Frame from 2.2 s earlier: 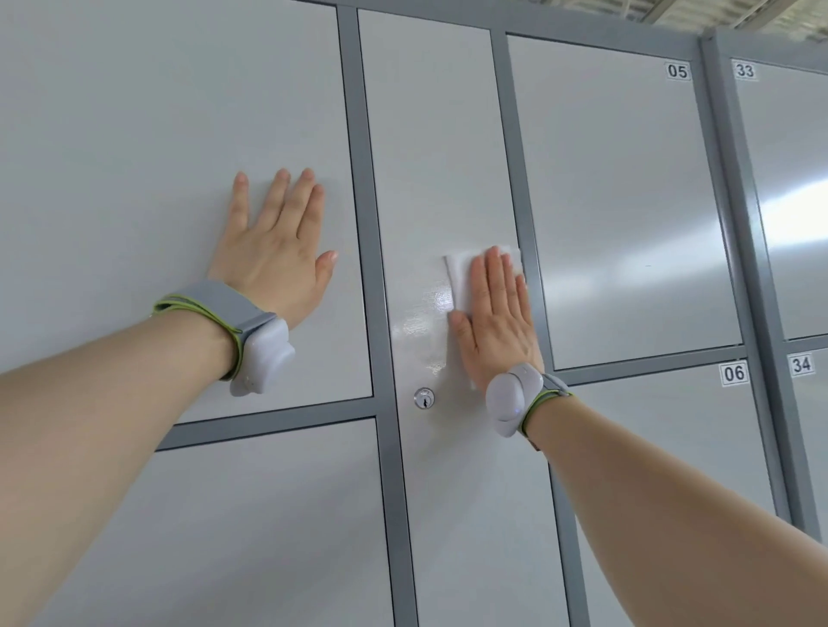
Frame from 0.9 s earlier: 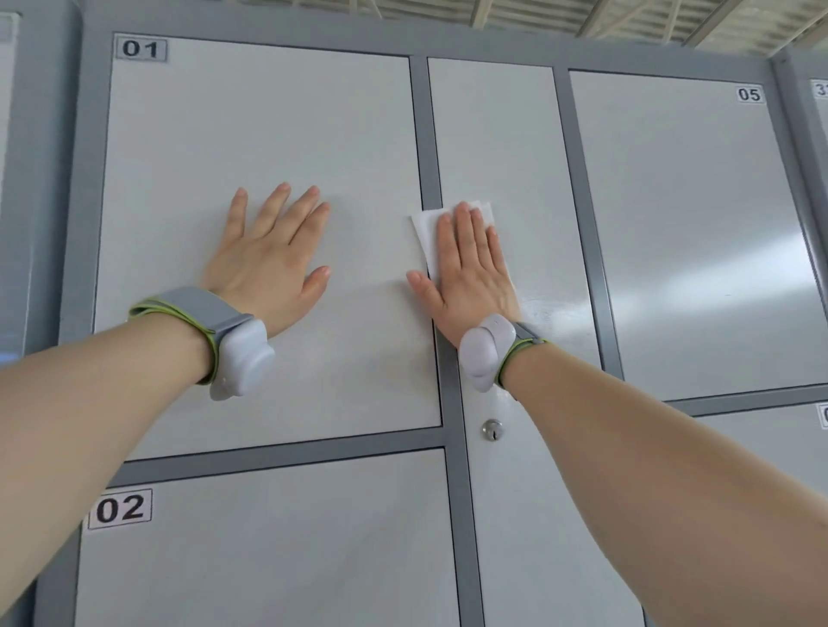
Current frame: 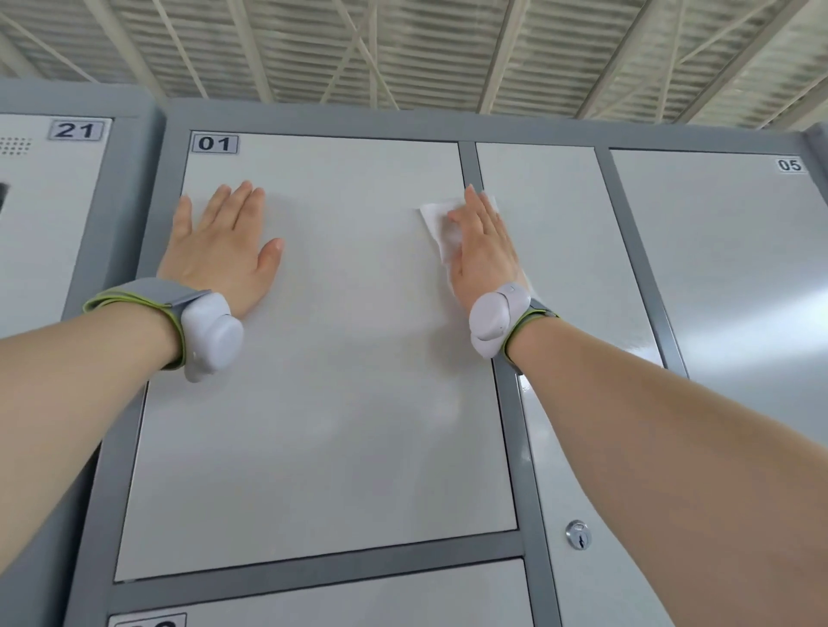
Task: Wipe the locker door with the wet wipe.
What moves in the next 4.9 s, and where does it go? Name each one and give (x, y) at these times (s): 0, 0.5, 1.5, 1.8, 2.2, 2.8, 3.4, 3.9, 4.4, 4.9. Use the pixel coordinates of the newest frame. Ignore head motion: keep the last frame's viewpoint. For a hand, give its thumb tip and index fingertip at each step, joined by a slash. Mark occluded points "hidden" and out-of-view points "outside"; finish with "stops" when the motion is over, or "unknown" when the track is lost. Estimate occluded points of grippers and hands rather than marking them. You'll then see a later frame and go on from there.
white wet wipe: (463, 235) (448, 204) (431, 170) (401, 183) (435, 174) (394, 183) (390, 183) (376, 218) (382, 181) (344, 204)
left hand: (268, 235)/(252, 186) (263, 242)/(249, 193) (262, 241)/(247, 191) (263, 242)/(248, 191) (261, 240)/(246, 189) (262, 241)/(247, 190) (264, 241)/(247, 189) (240, 245)/(229, 195) (202, 213)/(187, 171) (192, 219)/(184, 179)
right hand: (465, 243)/(453, 214) (443, 214)/(436, 170) (423, 183)/(424, 148) (394, 190)/(387, 153) (422, 185)/(429, 150) (389, 194)/(374, 157) (378, 193)/(375, 153) (371, 234)/(354, 191) (370, 192)/(371, 150) (338, 219)/(321, 177)

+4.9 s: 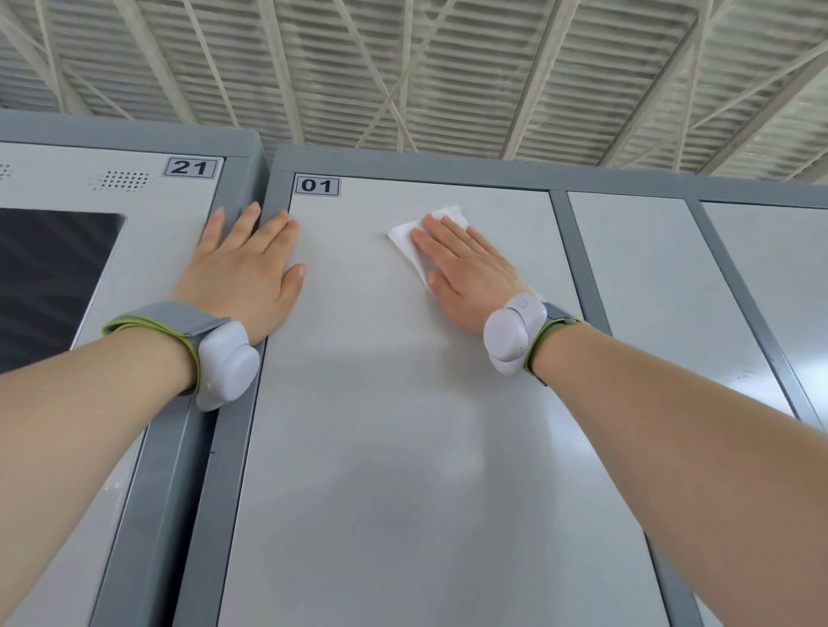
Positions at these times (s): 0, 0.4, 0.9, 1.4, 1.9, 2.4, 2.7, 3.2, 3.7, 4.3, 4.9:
white wet wipe: (441, 248) (460, 227) (397, 245) (414, 222) (376, 241) (394, 217) (363, 214) (386, 219) (344, 203) (325, 215) (295, 238)
left hand: (295, 258)/(286, 219) (295, 263)/(289, 216) (296, 262)/(287, 215) (287, 258)/(268, 201) (284, 260)/(263, 205) (238, 224)/(222, 176) (233, 232)/(219, 187) (232, 234)/(220, 186) (233, 232)/(222, 183) (222, 234)/(216, 187) (220, 247)/(217, 196)
right hand: (435, 263)/(419, 221) (445, 239)/(447, 198) (385, 261)/(366, 218) (402, 229)/(395, 197) (368, 254)/(349, 214) (378, 229)/(379, 189) (345, 225)/(344, 186) (366, 233)/(372, 192) (323, 214)/(326, 176) (306, 227)/(303, 189) (274, 255)/(255, 218)

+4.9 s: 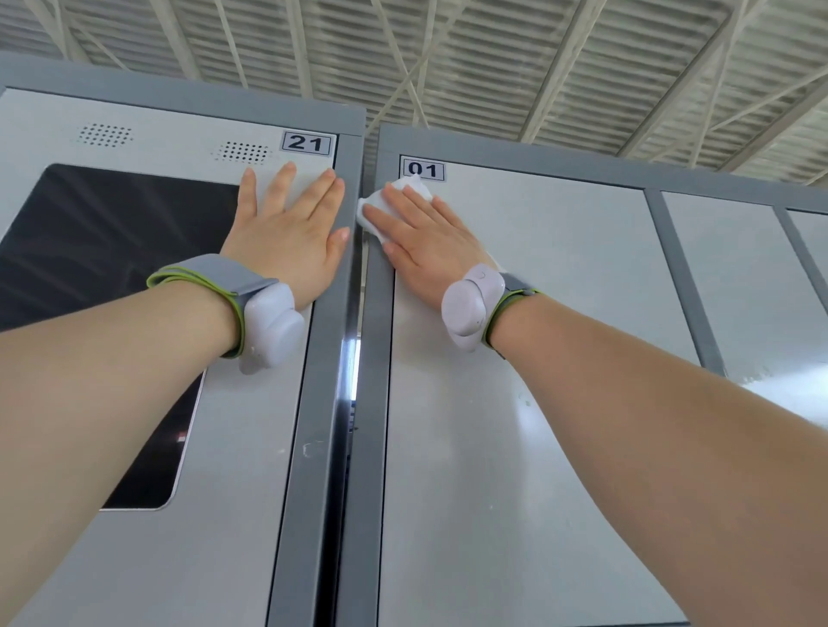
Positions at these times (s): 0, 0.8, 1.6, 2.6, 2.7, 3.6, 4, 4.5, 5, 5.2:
white wet wipe: (408, 220) (418, 247) (492, 275) (556, 293) (542, 289) (617, 319) (572, 303) (615, 339) (640, 291) (623, 297)
left hand: (339, 224)/(333, 172) (328, 231)/(323, 196) (373, 272)/(343, 214) (385, 284)/(343, 216) (384, 284)/(341, 216) (427, 324)/(386, 267) stops
right hand: (388, 235)/(367, 197) (401, 270)/(379, 223) (471, 293)/(462, 241) (532, 308)/(526, 258) (521, 304)/(515, 253) (604, 331)/(588, 281) (563, 316)/(545, 265) (610, 360)/(574, 313) (624, 301)/(622, 253) (610, 308)/(600, 259)

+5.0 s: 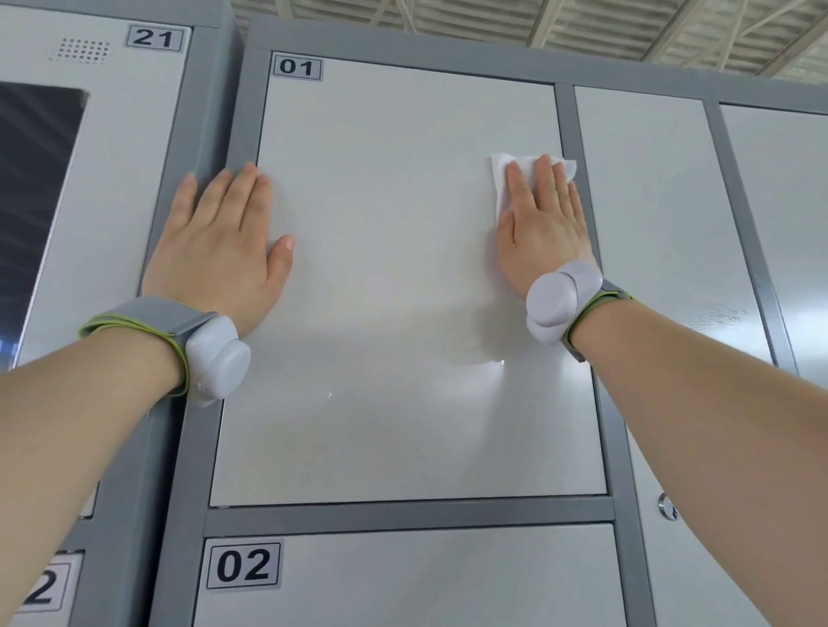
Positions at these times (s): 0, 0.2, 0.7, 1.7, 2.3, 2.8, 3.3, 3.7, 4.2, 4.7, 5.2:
white wet wipe: (534, 198) (512, 204) (517, 252) (496, 283) (413, 283) (458, 275) (399, 259) (395, 290) (392, 250) (363, 291) (396, 254)
left hand: (285, 234)/(250, 179) (284, 233)/(250, 178) (283, 235)/(250, 178) (273, 260)/(248, 205) (262, 279)/(245, 224) (261, 277)/(245, 223) (257, 282)/(245, 230) (250, 282)/(239, 229) (223, 279)/(200, 208) (206, 268)/(186, 213) (189, 271)/(187, 217)
right hand: (515, 209)/(519, 156) (497, 216)/(491, 163) (504, 270)/(483, 220) (482, 305)/(465, 255) (396, 308)/(381, 255) (440, 291)/(428, 242) (378, 278)/(370, 226) (386, 319)/(362, 271) (365, 265)/(370, 211) (349, 320)/(327, 274) (368, 272)/(373, 217)

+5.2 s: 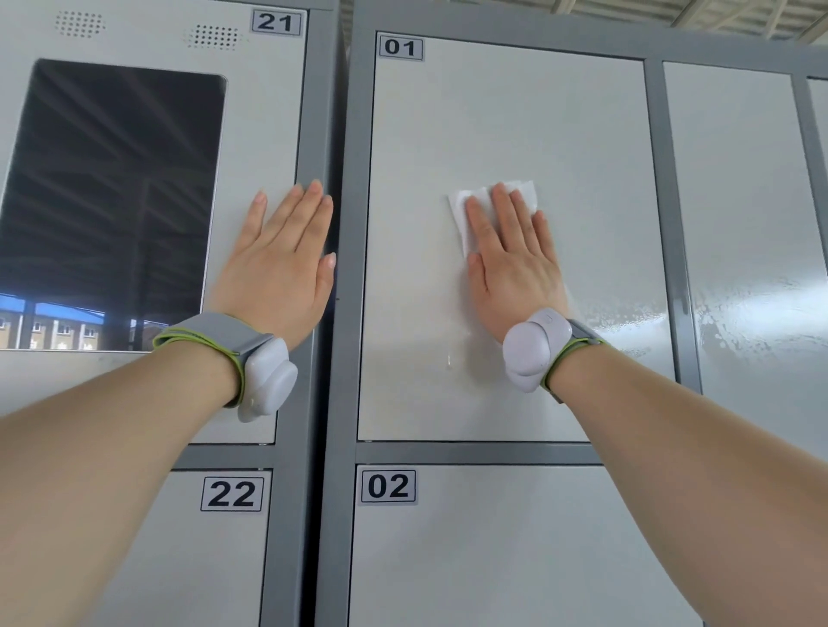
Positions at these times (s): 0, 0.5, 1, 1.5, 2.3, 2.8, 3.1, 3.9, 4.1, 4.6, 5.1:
white wet wipe: (499, 231) (433, 260) (475, 263) (414, 270) (420, 251) (413, 303) (433, 259) (431, 318) (427, 298) (396, 343) (431, 344)
left hand: (326, 246)/(314, 197) (324, 247)/(314, 199) (308, 270)/(299, 221) (309, 269)/(300, 220) (303, 272)/(299, 221) (302, 275)/(295, 230) (302, 278)/(296, 229) (301, 280)/(299, 229) (301, 280)/(300, 229) (300, 280)/(298, 224) (300, 280)/(300, 221)
right hand: (479, 248)/(474, 196) (419, 288)/(398, 241) (458, 283)/(445, 235) (399, 294)/(383, 248) (403, 275)/(393, 223) (407, 332)/(381, 283) (414, 281)/(410, 230) (412, 347)/(398, 292) (399, 320)/(398, 262) (373, 381)/(360, 319) (404, 376)/(396, 313)

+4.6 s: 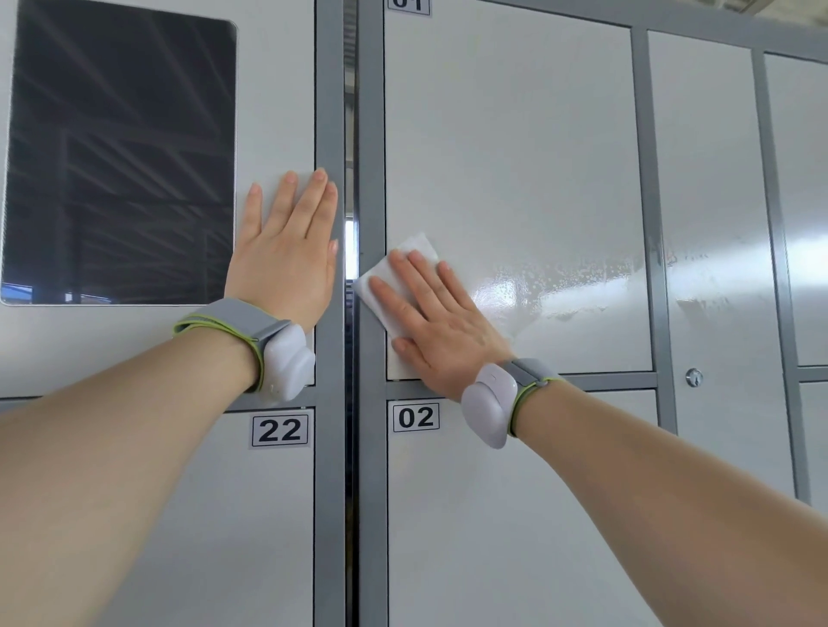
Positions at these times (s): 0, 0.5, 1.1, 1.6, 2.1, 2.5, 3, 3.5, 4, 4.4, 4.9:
white wet wipe: (415, 293) (447, 294) (424, 324) (437, 287) (490, 334) (523, 299) (537, 318) (537, 291) (579, 317) (573, 285) (598, 316)
left hand: (324, 236)/(319, 181) (325, 236)/(322, 177) (325, 236)/(320, 178) (340, 243)/(322, 180) (353, 241)/(319, 180) (410, 298)/(370, 243) (413, 300)/(364, 250) stops
right hand: (396, 329)/(380, 273) (424, 324)/(413, 267) (410, 361)/(389, 303) (413, 321)/(406, 263) (483, 366)/(457, 313) (501, 323)/(494, 269) (532, 346)/(504, 300) (525, 317)/(505, 270) (570, 341)/(545, 295) (556, 309)/(544, 258) (585, 341)/(566, 293)

